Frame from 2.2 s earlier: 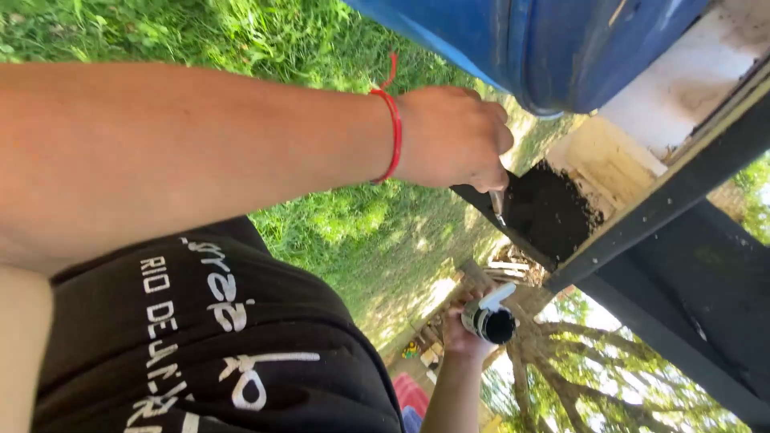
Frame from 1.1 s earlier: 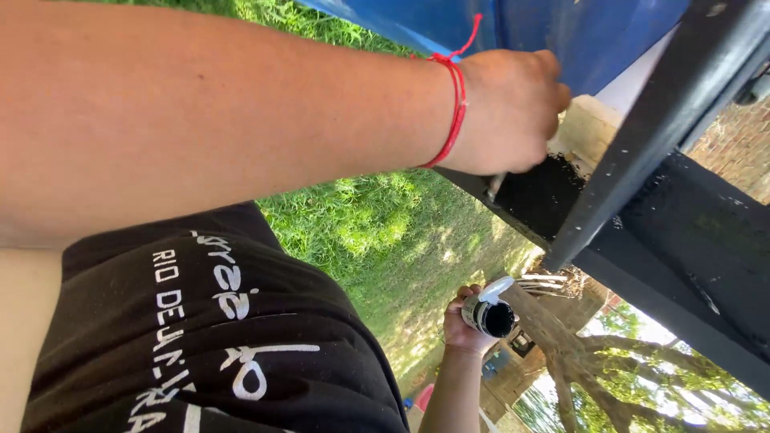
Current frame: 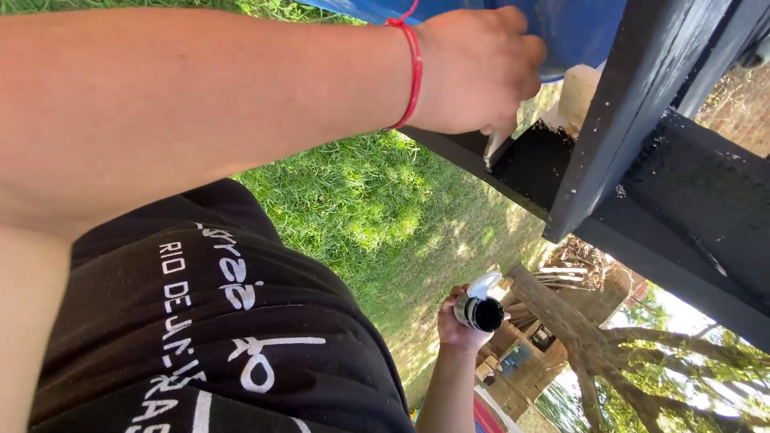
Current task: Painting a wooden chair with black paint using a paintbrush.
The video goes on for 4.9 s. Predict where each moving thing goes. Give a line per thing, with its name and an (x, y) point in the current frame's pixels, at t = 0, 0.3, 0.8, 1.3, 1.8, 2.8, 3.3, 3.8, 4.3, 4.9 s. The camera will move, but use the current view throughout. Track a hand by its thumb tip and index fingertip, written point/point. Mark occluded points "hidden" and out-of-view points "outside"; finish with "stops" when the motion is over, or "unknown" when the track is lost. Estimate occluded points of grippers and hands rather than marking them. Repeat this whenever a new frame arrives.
wooden-handled paintbrush: (493, 146) (519, 127) (491, 154) (515, 130) (524, 116) (541, 157) (543, 159) (485, 178) (412, 77) (668, 80)
black paint jar with white flip lid: (479, 313) (480, 310) (484, 310) (484, 314) (503, 326) (520, 319) (536, 318) (530, 309) (438, 258) (299, 299)
left hand: (482, 110)/(493, 123) (512, 123)/(528, 85) (477, 127)/(495, 131) (479, 94)/(489, 100) (508, 119)/(525, 124) (519, 133)/(535, 168) (516, 141)/(519, 143) (436, 180)/(486, 169) (345, 137)/(384, 146) unknown
right hand: (497, 301)/(479, 287) (498, 301)/(479, 284) (512, 308)/(483, 282) (514, 314)/(483, 285) (520, 313)/(502, 297) (544, 300)/(520, 288) (571, 305)/(535, 273) (550, 291)/(529, 273) (486, 198)/(428, 174) (376, 137)/(291, 62)

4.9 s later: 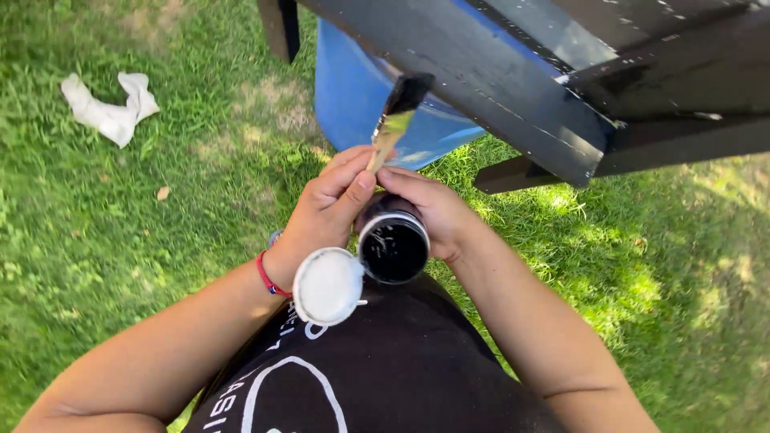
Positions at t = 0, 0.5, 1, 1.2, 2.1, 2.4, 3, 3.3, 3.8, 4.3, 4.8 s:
wooden-handled paintbrush: (390, 130) (417, 70) (530, 276) (535, 254) (518, 218) (533, 200) (540, 226) (500, 192) (508, 207) (533, 229) (547, 223)
black paint jar with white flip lid: (392, 239) (340, 166) (306, 173) (296, 176) (361, 172) (345, 150) (288, 74) (307, 80) (296, 67) (294, 66) (285, 72)
left hand: (364, 170)/(380, 137) (381, 214)/(339, 132) (342, 222)/(334, 146) (319, 227)/(329, 165) (383, 222)/(386, 145) (361, 206)/(376, 119) (307, 139)/(331, 52) (321, 146)/(347, 57) (317, 129)/(341, 43) (315, 130)/(339, 41) (308, 134)/(328, 44)
right hand: (377, 175)/(358, 174) (387, 112)/(356, 116) (491, 251)/(467, 263) (505, 253)/(473, 262) (519, 230)/(508, 230) (526, 209)/(510, 213) (529, 237)/(508, 234) (492, 209)/(473, 217) (497, 224)/(481, 221) (522, 252)/(508, 248) (535, 242)/(523, 239)

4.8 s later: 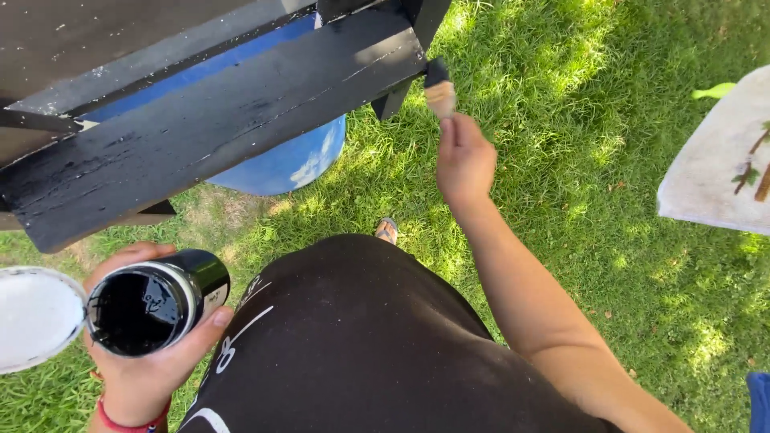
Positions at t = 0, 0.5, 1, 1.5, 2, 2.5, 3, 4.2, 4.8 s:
wooden-handled paintbrush: (442, 101) (414, 110) (380, 129) (369, 126) (399, 121) (391, 109) (394, 114) (410, 142) (383, 118)
black paint jar with white flip lid: (155, 303) (152, 307) (94, 331) (87, 332) (108, 329) (111, 348) (100, 351) (86, 347) (106, 339)
left hand: (220, 303)/(151, 252) (217, 309)/(150, 255) (163, 336)/(99, 280) (157, 337)/(90, 280) (175, 336)/(109, 283) (180, 348)/(107, 298) (170, 350)/(94, 300) (158, 348)/(84, 300) (170, 344)/(107, 293)
right hand: (450, 124)/(441, 129) (418, 130)/(413, 144) (382, 151)/(368, 154) (379, 141)/(365, 154) (404, 139)/(397, 151) (399, 129)/(398, 131) (404, 136)/(402, 140) (408, 162)/(405, 168) (389, 140)/(385, 151)

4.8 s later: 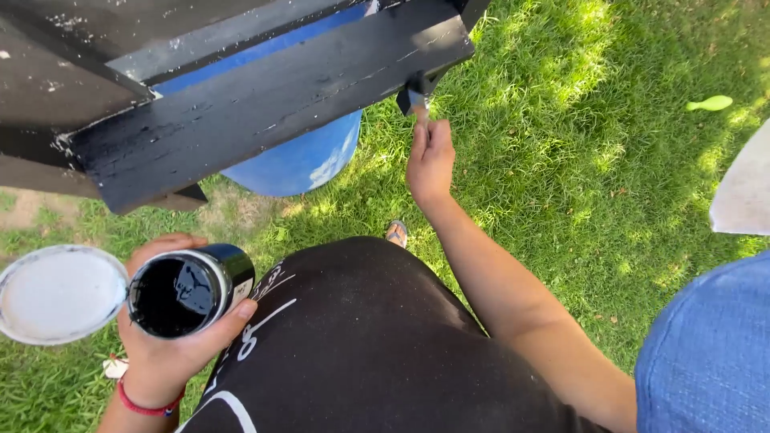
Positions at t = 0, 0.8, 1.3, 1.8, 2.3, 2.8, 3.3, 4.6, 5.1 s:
wooden-handled paintbrush: (420, 107) (354, 147) (423, 125) (449, 182) (434, 125) (423, 139) (367, 141) (281, 181) (289, 175)
black paint jar with white flip lid: (189, 290) (157, 285) (137, 297) (30, 351) (102, 322) (114, 315) (2, 357) outside outside
left hand: (245, 299)/(190, 246) (218, 298)/(158, 243) (199, 308)/(141, 254) (105, 373)/(59, 297) (171, 345)/(126, 265) (187, 333)/(133, 253) (101, 373)/(29, 284) (78, 387)/(20, 303) (54, 395)/outside
right hand: (425, 128)/(421, 138) (365, 166)/(368, 184) (434, 152)/(421, 143) (467, 205)/(464, 201) (443, 144)/(448, 130) (433, 160)/(436, 150) (385, 157)/(379, 147) (299, 192)/(289, 185) (301, 191)/(286, 192)

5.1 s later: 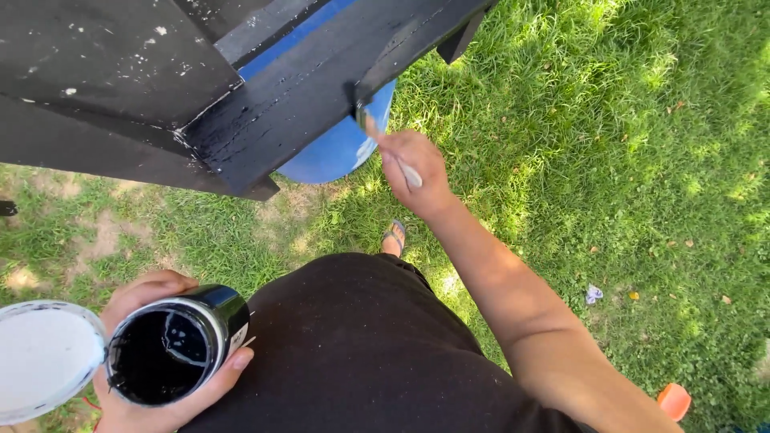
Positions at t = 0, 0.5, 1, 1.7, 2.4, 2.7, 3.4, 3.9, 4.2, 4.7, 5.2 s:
wooden-handled paintbrush: (375, 133) (477, 72) (402, 117) (423, 67) (433, 40) (423, 37) (428, 51) (439, 94) (362, 165) (427, 100) (380, 129)
black paint jar with white flip lid: (174, 346) (161, 350) (168, 343) (173, 352) (161, 364) (163, 367) (175, 367) (167, 366) (167, 361) (158, 362) (123, 392)
left hand: (243, 350)/(180, 285) (232, 351)/(160, 291) (239, 344)/(169, 280) (242, 353)/(179, 297) (230, 363)/(158, 312) (230, 364)/(158, 312) (238, 369)/(171, 316) (230, 366)/(166, 311) (232, 367)/(168, 307) (224, 369)/(159, 308) (189, 400)/(127, 335)
right hand: (390, 148)/(374, 152) (474, 115)/(472, 75) (422, 134)/(403, 120) (443, 64)/(422, 65) (452, 26)/(428, 37) (445, 23)/(419, 30) (454, 37)/(423, 45) (445, 123)/(436, 98) (378, 187)/(367, 180) (438, 119)/(426, 99) (382, 145)/(389, 132)

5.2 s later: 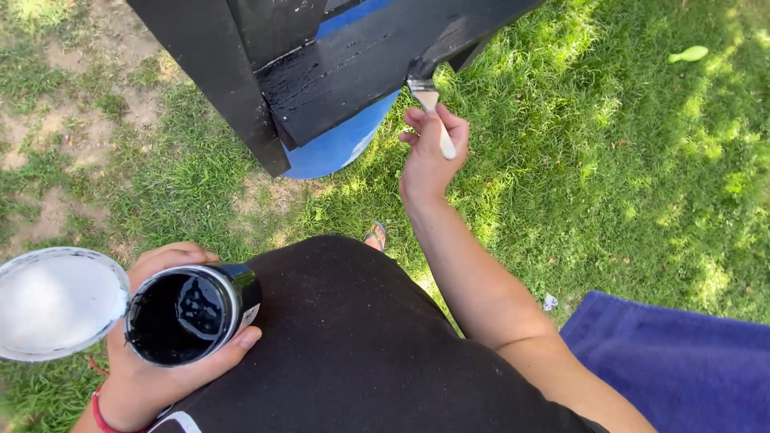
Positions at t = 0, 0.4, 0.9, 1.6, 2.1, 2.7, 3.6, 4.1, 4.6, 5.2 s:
wooden-handled paintbrush: (428, 101) (401, 123) (428, 92) (460, 93) (443, 84) (483, 77) (414, 112) (473, 84) (387, 127) (352, 152)
black paint jar with white flip lid: (190, 314) (161, 328) (179, 316) (187, 315) (192, 318) (191, 313) (202, 299) (209, 300) (198, 314) (163, 339)
left hand: (252, 331)/(198, 257) (224, 347)/(173, 272) (239, 334)/(186, 261) (249, 333)/(192, 263) (251, 334)/(196, 266) (251, 329)/(197, 263) (261, 316)/(212, 249) (268, 318)/(218, 251) (254, 336)/(207, 264) (219, 362)/(174, 289)
right hand: (429, 116)/(436, 106) (403, 135)/(406, 129) (443, 87)/(435, 97) (474, 95)/(467, 105) (454, 77)/(452, 86) (498, 89)/(494, 81) (415, 135)/(410, 131) (485, 87)/(479, 92) (401, 136)/(396, 133) (367, 164)/(360, 162)

